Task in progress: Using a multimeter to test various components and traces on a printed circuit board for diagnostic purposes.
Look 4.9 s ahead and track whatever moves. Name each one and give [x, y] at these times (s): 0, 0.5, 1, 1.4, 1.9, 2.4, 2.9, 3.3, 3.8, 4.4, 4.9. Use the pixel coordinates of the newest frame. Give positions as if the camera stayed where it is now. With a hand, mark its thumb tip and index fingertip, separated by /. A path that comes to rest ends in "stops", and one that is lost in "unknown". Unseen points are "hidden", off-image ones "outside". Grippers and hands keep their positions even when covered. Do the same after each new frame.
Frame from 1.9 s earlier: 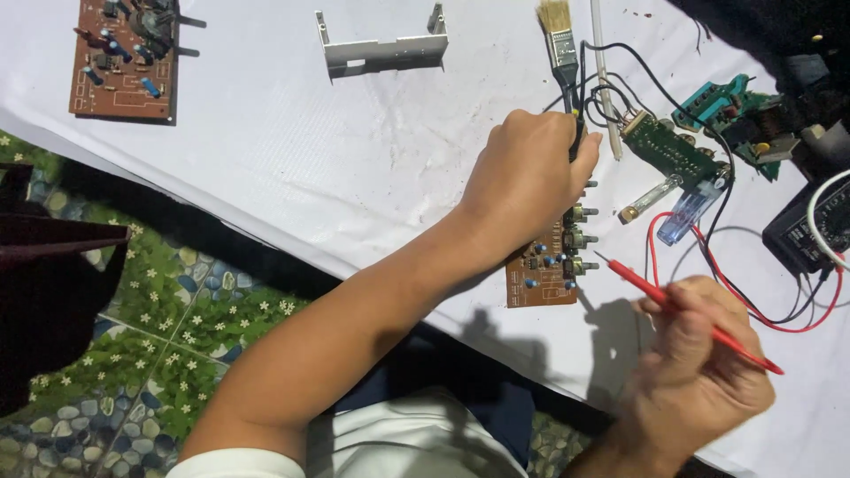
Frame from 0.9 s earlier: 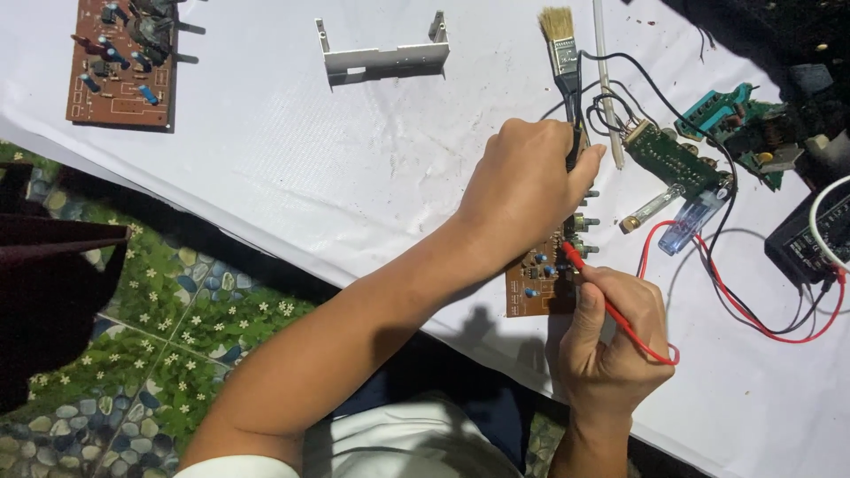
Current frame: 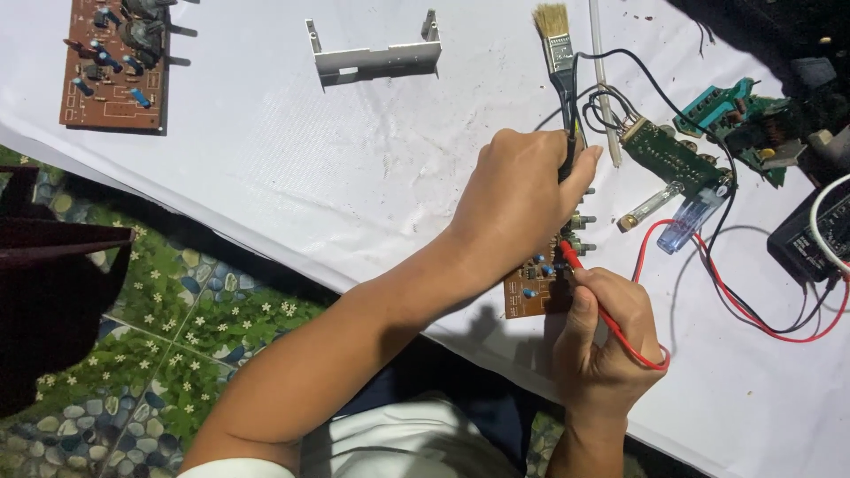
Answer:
black multimeter probe: [566, 165] [562, 168] [569, 170] [569, 172] [570, 173] [570, 178] stops
left hand: [588, 153]/[556, 188] [590, 156]/[558, 196] [590, 160]/[555, 196] [589, 158]/[556, 193] [589, 159]/[553, 193] [587, 169]/[561, 199] [592, 168]/[561, 196] [591, 165]/[556, 200] [590, 165]/[556, 201] [587, 170]/[557, 207] [591, 172]/[556, 208]
right hand: [582, 283]/[586, 279] [587, 286]/[590, 284] [583, 287]/[588, 285] [574, 288]/[579, 286] [586, 294]/[588, 292] [580, 294]/[582, 294] [583, 293]/[583, 293] [578, 294]/[583, 293] [561, 295]/[569, 297] [577, 300]/[580, 301] [579, 302]/[582, 296]

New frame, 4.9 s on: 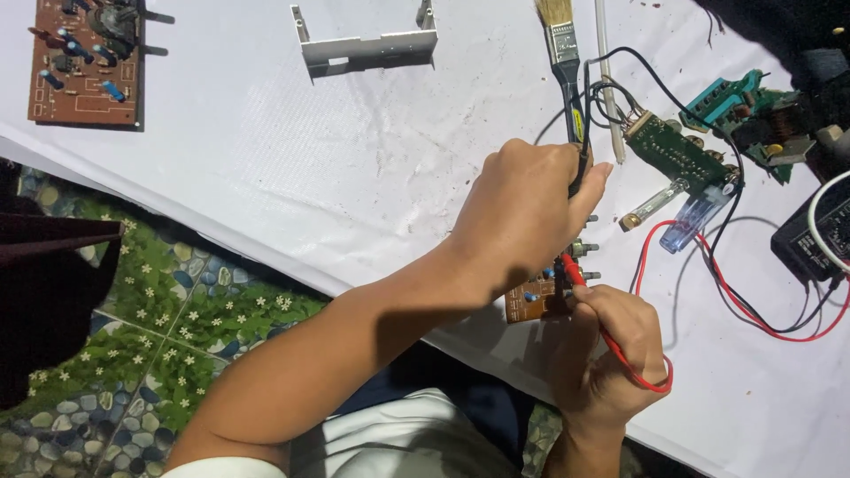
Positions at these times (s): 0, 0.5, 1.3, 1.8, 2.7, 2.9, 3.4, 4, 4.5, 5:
red multimeter probe: [588, 297] [588, 298] [588, 305] [589, 307] [591, 310] [591, 310] [587, 309] [614, 319] [625, 318] [631, 318]
black multimeter probe: [578, 179] [579, 178] [576, 184] [576, 187] [574, 190] [576, 191] [578, 191] [578, 190] [583, 190] [584, 196]
left hand: [599, 168]/[560, 205] [598, 169]/[564, 201] [596, 173]/[561, 210] [595, 178]/[569, 204] [595, 179]/[564, 210] [593, 181]/[565, 210] [597, 182]/[568, 208] [594, 181]/[566, 205] [593, 188]/[570, 212] [597, 194]/[575, 213]
right hand: [582, 302]/[585, 296] [581, 303]/[583, 301] [585, 305]/[586, 308] [586, 303]/[587, 305] [592, 313]/[594, 318] [593, 312]/[593, 316] [583, 309]/[584, 313] [594, 293]/[584, 302] [608, 290]/[602, 295] [620, 294]/[617, 295]

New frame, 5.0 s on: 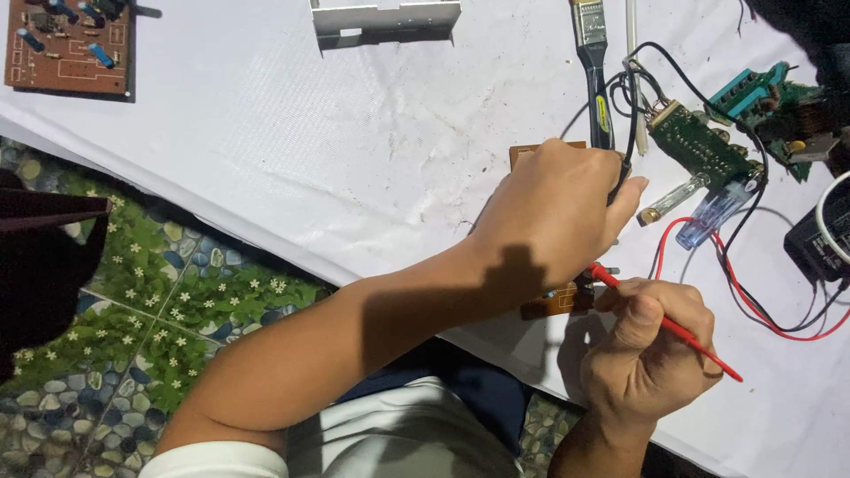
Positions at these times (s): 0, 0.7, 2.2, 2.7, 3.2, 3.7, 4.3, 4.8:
red multimeter probe: [657, 317] [669, 278] [661, 334] [631, 329] [610, 322] [590, 317] stops
black multimeter probe: [618, 186] [615, 186] [558, 241] [499, 267] [502, 270] [509, 280] [509, 286] [522, 312]
left hand: [633, 184]/[605, 203] [630, 183]/[598, 206] [609, 240]/[573, 272] [555, 253]/[524, 275] [554, 256]/[529, 271] [563, 259]/[542, 280] [568, 264]/[532, 291] [576, 288]/[531, 324]
right hand: [646, 291]/[643, 293] [650, 254]/[639, 263] [694, 341]/[676, 334] [647, 337]/[634, 329] [615, 320]/[618, 315] [595, 317]/[594, 321] [582, 319]/[586, 323] [583, 318]/[592, 323]

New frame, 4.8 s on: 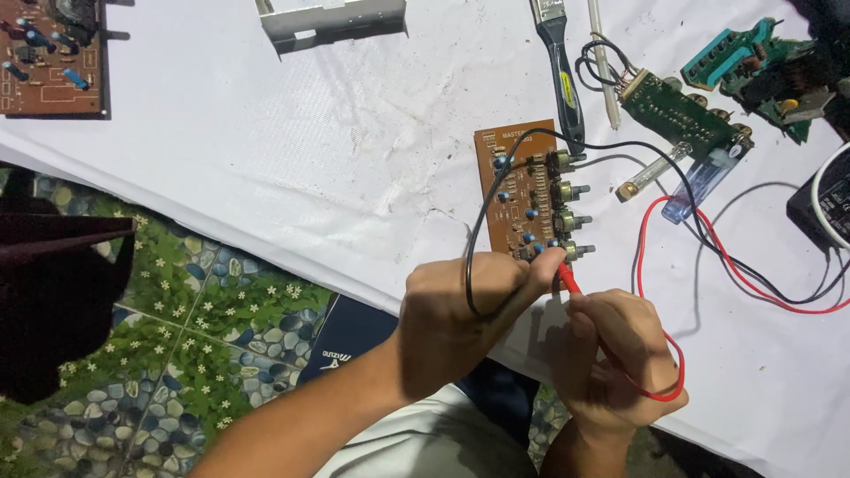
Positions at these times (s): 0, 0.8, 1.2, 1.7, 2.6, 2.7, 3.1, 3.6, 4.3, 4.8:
red multimeter probe: [584, 308] [584, 305] [584, 308] [586, 310] [588, 310] [590, 313] [579, 319] [576, 318] [581, 326] [584, 325]
black multimeter probe: [502, 303] [496, 296] [489, 285] [491, 277] [486, 278] [482, 278] [475, 281] [474, 284] [470, 280] [456, 283]
left hand: [555, 275]/[513, 314] [548, 275]/[537, 285] [545, 262]/[509, 298] [549, 249]/[512, 285] [541, 249]/[512, 283] [536, 250]/[514, 279] [523, 255]/[499, 288] [524, 255]/[500, 290] [517, 250]/[493, 286] [505, 251]/[484, 300]
right hand: [581, 306]/[589, 311] [580, 309]/[588, 310] [589, 315]/[591, 316] [589, 314]/[596, 317] [593, 315]/[594, 313] [600, 318]/[595, 316] [575, 325]/[582, 321] [578, 322]/[586, 321] [601, 337]/[593, 328] [600, 327]/[591, 325]

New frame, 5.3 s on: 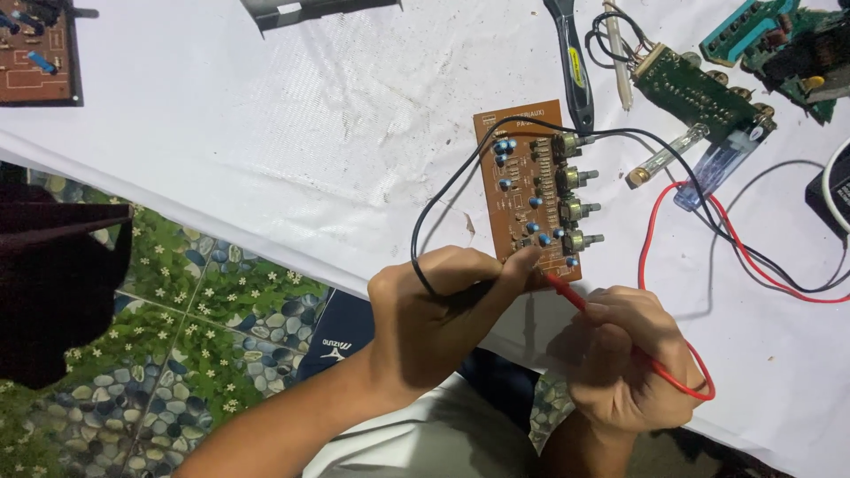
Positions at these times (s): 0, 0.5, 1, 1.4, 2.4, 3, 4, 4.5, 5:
red multimeter probe: [592, 312] [598, 315] [614, 320] [664, 314] [619, 183] [612, 164] [611, 152] stops
black multimeter probe: [469, 292] [470, 292] [465, 285] [444, 223] [426, 150] [435, 157] stops
left hand: [529, 267]/[527, 284] [532, 264]/[518, 297] [526, 255]/[508, 291] [502, 182]/[488, 226] [483, 84]/[467, 167] [484, 95]/[464, 170] stops
right hand: [613, 316]/[598, 313] [616, 316]/[601, 316] [621, 315]/[607, 314] [673, 304]/[656, 298] [624, 168]/[598, 172] [606, 145]/[581, 159] [611, 133]/[579, 147] [613, 135]/[583, 152] [609, 138]/[580, 156]

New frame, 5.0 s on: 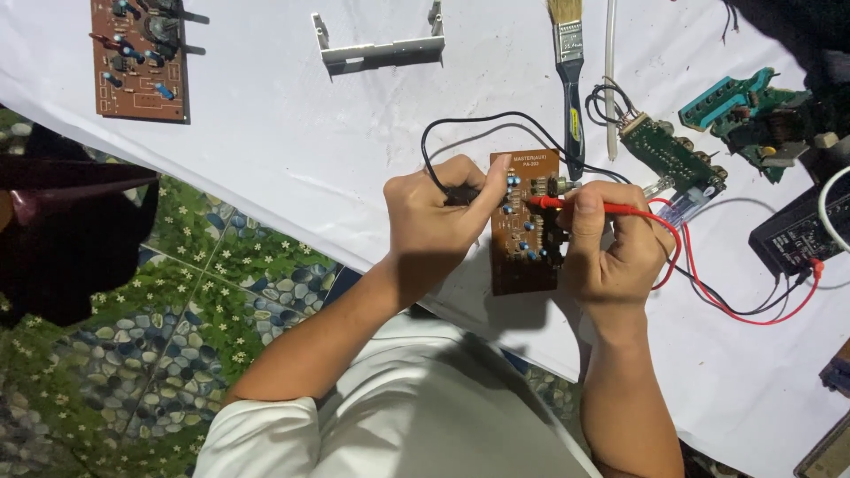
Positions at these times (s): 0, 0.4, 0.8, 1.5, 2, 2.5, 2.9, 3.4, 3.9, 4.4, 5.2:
red multimeter probe: [584, 206] [584, 206] [585, 207] [584, 210] [584, 213] [582, 214] [579, 222] [575, 220] [576, 219] [575, 217] [587, 221]
black multimeter probe: [461, 195] [461, 195] [460, 194] [462, 194] [461, 193] [464, 193] [460, 192] [469, 183] [493, 167] [505, 157] [501, 156]
left hand: [503, 156]/[479, 210] [502, 155]/[479, 210] [500, 152]/[479, 210] [502, 155]/[480, 209] [501, 155]/[482, 209] [503, 157]/[481, 210] [499, 158]/[478, 211] [502, 149]/[482, 206] [515, 144]/[499, 188] [529, 135]/[505, 183] [530, 138]/[508, 192]
right hand: [587, 193]/[566, 199] [588, 193]/[565, 198] [592, 194]/[573, 201] [584, 195]/[565, 201] [586, 199]/[567, 208] [584, 196]/[567, 208] [582, 202]/[564, 216] [577, 204]/[559, 217] [576, 200]/[559, 211] [576, 201]/[568, 216] [591, 208]/[575, 223]

